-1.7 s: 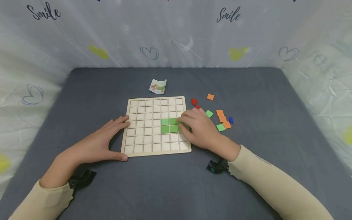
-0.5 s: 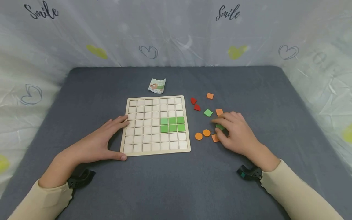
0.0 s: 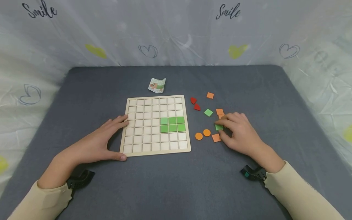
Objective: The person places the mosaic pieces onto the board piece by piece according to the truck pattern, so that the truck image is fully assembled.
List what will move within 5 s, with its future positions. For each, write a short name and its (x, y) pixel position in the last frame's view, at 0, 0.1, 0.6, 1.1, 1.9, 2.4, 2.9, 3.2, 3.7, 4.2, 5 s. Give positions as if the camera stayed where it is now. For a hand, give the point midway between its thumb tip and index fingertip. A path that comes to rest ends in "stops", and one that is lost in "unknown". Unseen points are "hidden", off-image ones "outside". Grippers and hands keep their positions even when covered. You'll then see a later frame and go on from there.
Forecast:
light green square tile: (219, 127) (219, 127) (218, 127) (213, 125) (190, 129) (168, 130) (157, 129) stops
right hand: (217, 128) (217, 128) (217, 128) (212, 127) (187, 130) (166, 131) (154, 130) (153, 130) (156, 129) (163, 128) (197, 118)

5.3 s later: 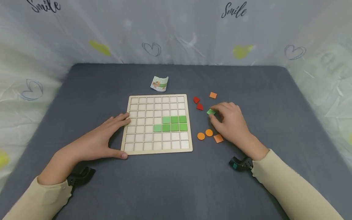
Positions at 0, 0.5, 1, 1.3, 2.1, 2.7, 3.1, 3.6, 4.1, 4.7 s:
light green square tile: (211, 112) (211, 112) (209, 114) (202, 117) (184, 126) (168, 124) (160, 121) stops
right hand: (210, 114) (209, 114) (208, 115) (202, 118) (184, 126) (167, 125) (160, 121) (156, 121) (156, 120) (160, 120)

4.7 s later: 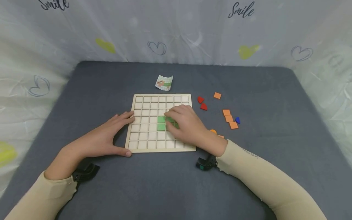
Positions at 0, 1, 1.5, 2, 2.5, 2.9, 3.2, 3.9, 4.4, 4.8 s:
orange square tile: (227, 112) (227, 112) (227, 112) (227, 113) (223, 116) (220, 119) (220, 119) (207, 120) (192, 124) (178, 125)
right hand: (164, 119) (198, 114) (220, 112) (225, 113) (223, 117) (218, 119) (218, 120) (206, 121) (190, 125) (176, 126)

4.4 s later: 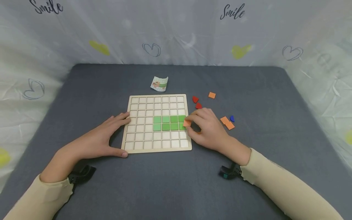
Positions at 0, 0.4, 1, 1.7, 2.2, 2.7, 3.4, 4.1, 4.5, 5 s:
orange square tile: (187, 123) (173, 124) (156, 127) (148, 128) stops
right hand: (185, 124) (171, 125) (155, 128) (147, 129) (147, 128) (155, 126) (181, 125) (209, 119) (220, 120) (221, 122)

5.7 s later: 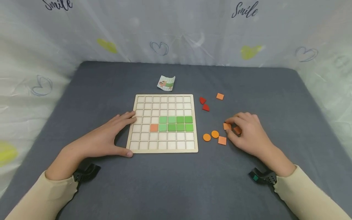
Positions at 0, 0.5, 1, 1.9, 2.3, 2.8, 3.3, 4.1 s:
orange square tile: (227, 126) (225, 126) (220, 125) (190, 127) (177, 123) (159, 121) (154, 120) (154, 120)
right hand: (226, 127) (224, 128) (218, 127) (188, 128) (174, 125) (157, 123) (152, 121) (152, 121)

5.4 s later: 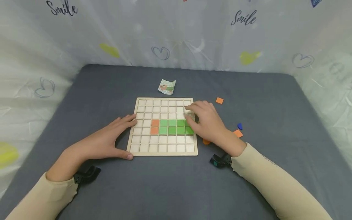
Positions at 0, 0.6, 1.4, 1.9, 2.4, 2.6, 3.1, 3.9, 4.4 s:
orange square tile: (219, 101) (219, 101) (219, 100) (217, 102) (210, 100) (205, 103) (193, 106) (163, 117) (156, 115)
right hand: (184, 113) (207, 101) (219, 101) (217, 102) (209, 102) (204, 104) (192, 108) (161, 118) (153, 116)

